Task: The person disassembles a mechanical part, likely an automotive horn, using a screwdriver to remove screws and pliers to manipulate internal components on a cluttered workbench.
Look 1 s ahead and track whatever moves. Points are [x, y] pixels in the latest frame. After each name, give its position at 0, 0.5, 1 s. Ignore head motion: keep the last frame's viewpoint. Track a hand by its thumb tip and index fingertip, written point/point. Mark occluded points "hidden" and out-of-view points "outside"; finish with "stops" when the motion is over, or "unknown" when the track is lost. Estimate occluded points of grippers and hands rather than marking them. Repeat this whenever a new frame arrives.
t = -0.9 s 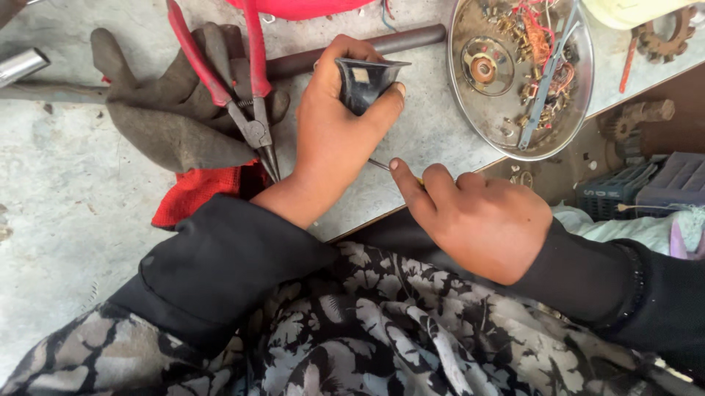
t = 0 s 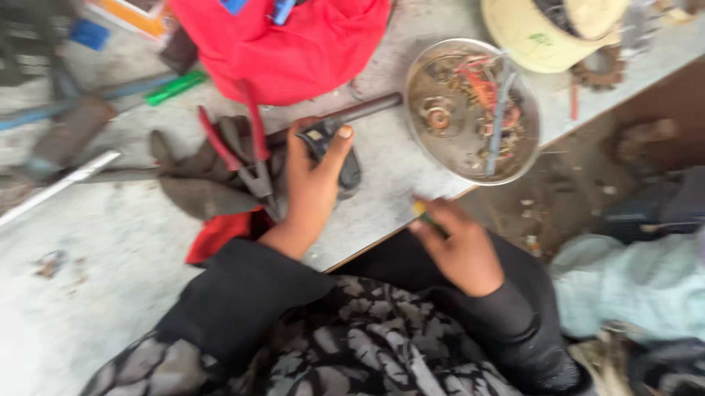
black automotive horn part: [334, 156] [376, 165] [285, 170]
green and yellow screwdriver: [428, 219] [456, 181] hidden
left hand: [344, 137]/[325, 126] [376, 150]/[351, 115] [285, 146]/[272, 122]
right hand: [409, 226]/[408, 192] [384, 207]/[405, 154] [342, 174]/[334, 141]

